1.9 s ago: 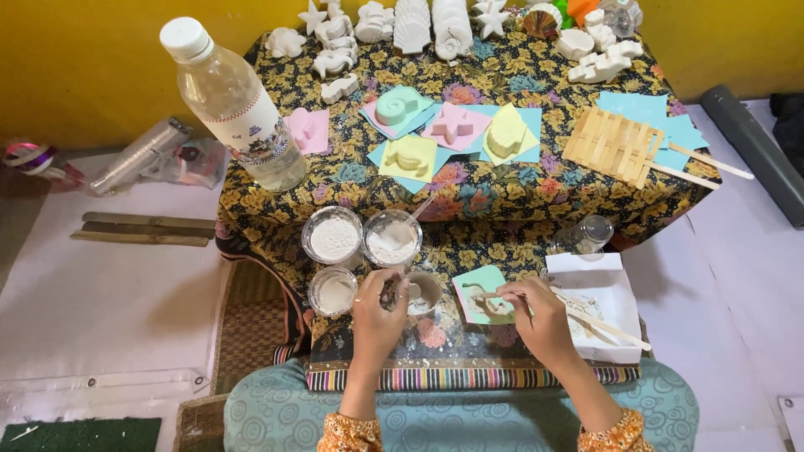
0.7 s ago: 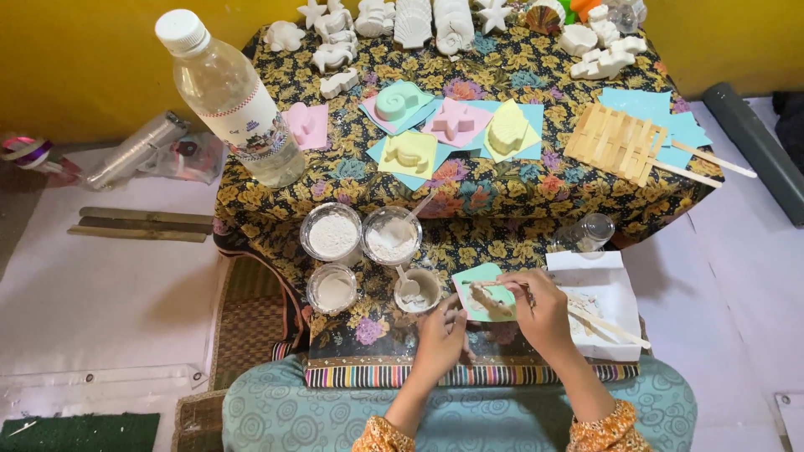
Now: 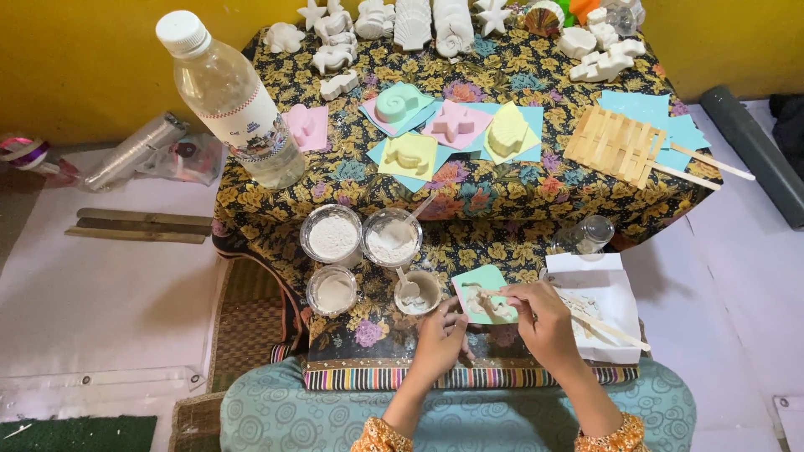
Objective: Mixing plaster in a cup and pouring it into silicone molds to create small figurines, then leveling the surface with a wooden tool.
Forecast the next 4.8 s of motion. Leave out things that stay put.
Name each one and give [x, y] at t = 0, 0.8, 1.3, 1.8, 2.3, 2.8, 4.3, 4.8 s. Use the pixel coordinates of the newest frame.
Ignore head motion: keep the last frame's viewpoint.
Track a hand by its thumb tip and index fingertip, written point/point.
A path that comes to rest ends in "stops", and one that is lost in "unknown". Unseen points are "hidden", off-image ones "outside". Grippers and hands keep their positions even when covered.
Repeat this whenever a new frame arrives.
green silicone seahorse mold: [484, 296] [484, 296] [484, 296] [484, 296] [511, 296] [505, 282] [507, 290] [515, 289]
clear plastic mixing cup: [417, 294] [417, 294] [417, 302] [394, 310] [402, 299] stops
wooden stirring stick: [491, 294] [497, 298] [430, 290] [409, 288] stops
small plastic spoon: [406, 284] [406, 284] [406, 280] [392, 287] [388, 280] stops
left hand: [467, 318]/[459, 294] [467, 321]/[456, 295] [434, 317]/[392, 290] [410, 313]/[386, 302] [464, 293]/[463, 283] [463, 296]/[467, 279] [473, 294]/[470, 278] [475, 295]/[469, 279]
right hand: [513, 300]/[503, 295] [516, 294]/[508, 291] [434, 288]/[429, 273] [522, 348]/[518, 332] [514, 310]/[507, 314] [516, 291]/[499, 291] [499, 302]/[496, 291] [500, 300]/[496, 294]

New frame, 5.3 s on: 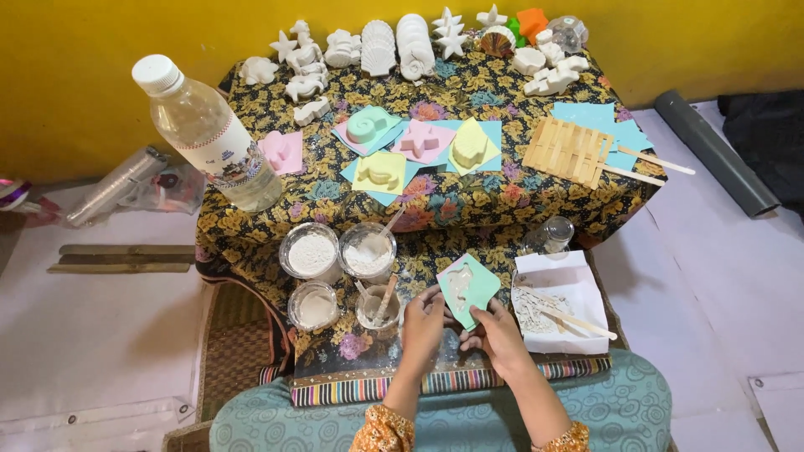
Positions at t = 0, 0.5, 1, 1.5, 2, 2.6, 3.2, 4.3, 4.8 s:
green silicone seahorse mold: [467, 289] [459, 279] [453, 278] [453, 279] [451, 272] [457, 276] [460, 273] [467, 280] [488, 290]
left hand: [443, 298]/[442, 286] [433, 286]/[421, 273] [431, 295]/[415, 287] [437, 298]/[430, 284] [433, 294]/[426, 280] [435, 295]/[431, 280] [439, 288]/[437, 271] [435, 300]/[435, 279] [449, 285]/[480, 275]
right hand: [469, 307]/[468, 295] [473, 302]/[475, 287] [483, 295]/[495, 272] [487, 296]/[492, 277] [480, 295]/[485, 274] [480, 315]/[486, 294] [479, 311]/[486, 278] [490, 330]/[494, 290] [527, 304]/[523, 266]

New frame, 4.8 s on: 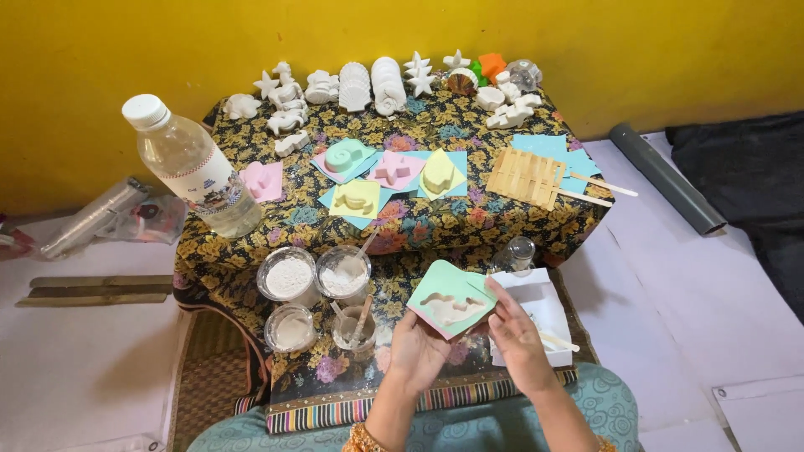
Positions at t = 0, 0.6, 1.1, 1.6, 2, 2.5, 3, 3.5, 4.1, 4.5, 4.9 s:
green silicone seahorse mold: [450, 301] [461, 277] [457, 279] [451, 279] [450, 272] [450, 272] [439, 274] [451, 270] stops
woven popsicle-stick fan: [526, 177] [526, 177] [534, 161] [546, 172] [568, 227] [543, 245] [503, 276] [479, 326] [503, 282] [555, 257] [496, 322]
left hand: [419, 301]/[448, 291] [436, 289]/[451, 277] [432, 286]/[447, 273] [425, 288]/[442, 272] [424, 285]/[442, 267] [423, 284]/[439, 267] [424, 285]/[439, 266] [425, 282]/[443, 262] [418, 286]/[432, 293] [419, 280]/[439, 262] [425, 284]/[445, 272]
right hand: [489, 317]/[487, 282] [603, 191]/[603, 211] [577, 141]/[591, 146] [572, 178]/[569, 183] [592, 244]/[597, 250] [567, 266]/[576, 280] [546, 289]/[555, 314] [530, 322]/[555, 346] [558, 301]/[559, 308] [579, 274]/[594, 303] [552, 330]/[558, 341]

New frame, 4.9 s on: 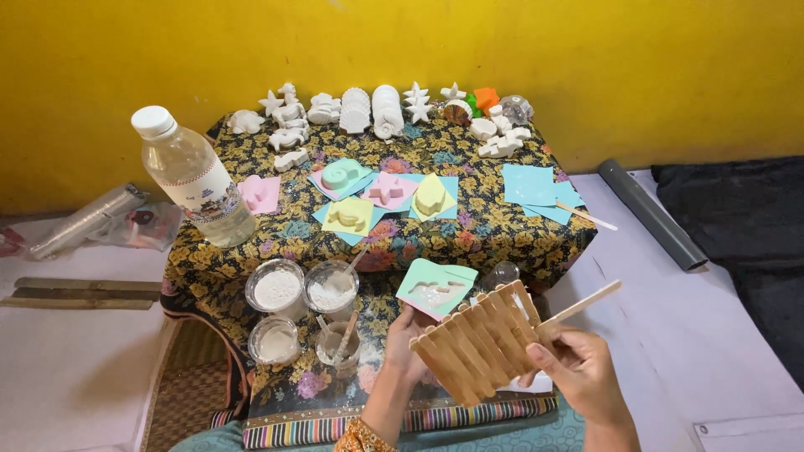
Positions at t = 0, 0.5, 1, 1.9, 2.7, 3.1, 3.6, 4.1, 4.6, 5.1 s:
woven popsicle-stick fan: [479, 343] [507, 329] [518, 297] [501, 333] [499, 364] [503, 308] [495, 321] [521, 306] [546, 302] [525, 303]
left hand: [412, 302]/[432, 291] [414, 310]/[422, 296] [415, 304]/[422, 286] [424, 312]/[434, 310] [420, 311]/[430, 303] [419, 310]/[430, 295] [417, 315]/[429, 300] [412, 314]/[423, 297] stops
right hand: [530, 351]/[536, 363] [556, 344]/[558, 358] [551, 331]/[558, 346] [551, 356]/[563, 365] [555, 376]/[567, 376] [536, 339]/[547, 363] [532, 353]/[545, 373] [549, 342]/[562, 372] [566, 335]/[574, 356] [561, 344]/[573, 356]

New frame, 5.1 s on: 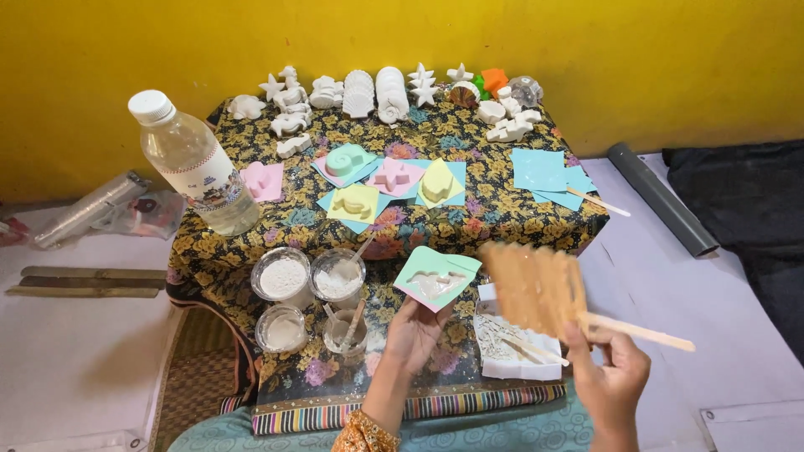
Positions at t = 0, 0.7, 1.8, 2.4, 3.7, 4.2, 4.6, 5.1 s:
green silicone seahorse mold: [436, 277] [428, 276] [423, 280] stops
woven popsicle-stick fan: [534, 290] [487, 325] [473, 343] [488, 346] [543, 283] [558, 282] [490, 332] [489, 316]
left hand: [420, 296]/[428, 278] [411, 297]/[427, 292] stops
right hand: [570, 331]/[582, 343] [538, 360]/[543, 366] [519, 367]/[521, 371] [538, 366]/[542, 359] [591, 303]/[597, 302] [610, 315]/[610, 310] [570, 350]/[572, 346] [556, 358]/[550, 370]

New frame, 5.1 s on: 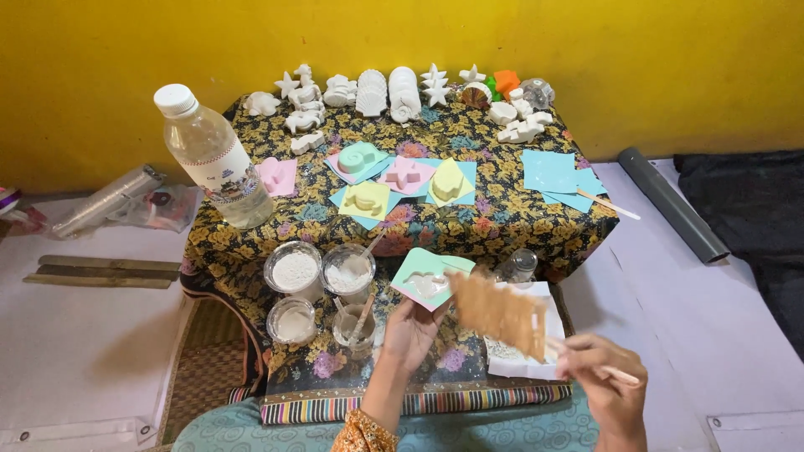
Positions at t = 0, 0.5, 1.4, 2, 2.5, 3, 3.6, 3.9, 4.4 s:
woven popsicle-stick fan: [500, 315] [569, 274] [570, 274] [558, 278] [491, 343] [488, 328] [464, 370] [469, 378] [563, 287]
right hand: [567, 358]/[560, 370] [598, 327]/[592, 333] [596, 334]/[588, 339] [584, 333]/[572, 342] [572, 385]/[572, 387] [557, 370]/[555, 383] [547, 387]/[548, 404] [554, 395]/[556, 405] [595, 346]/[589, 350]

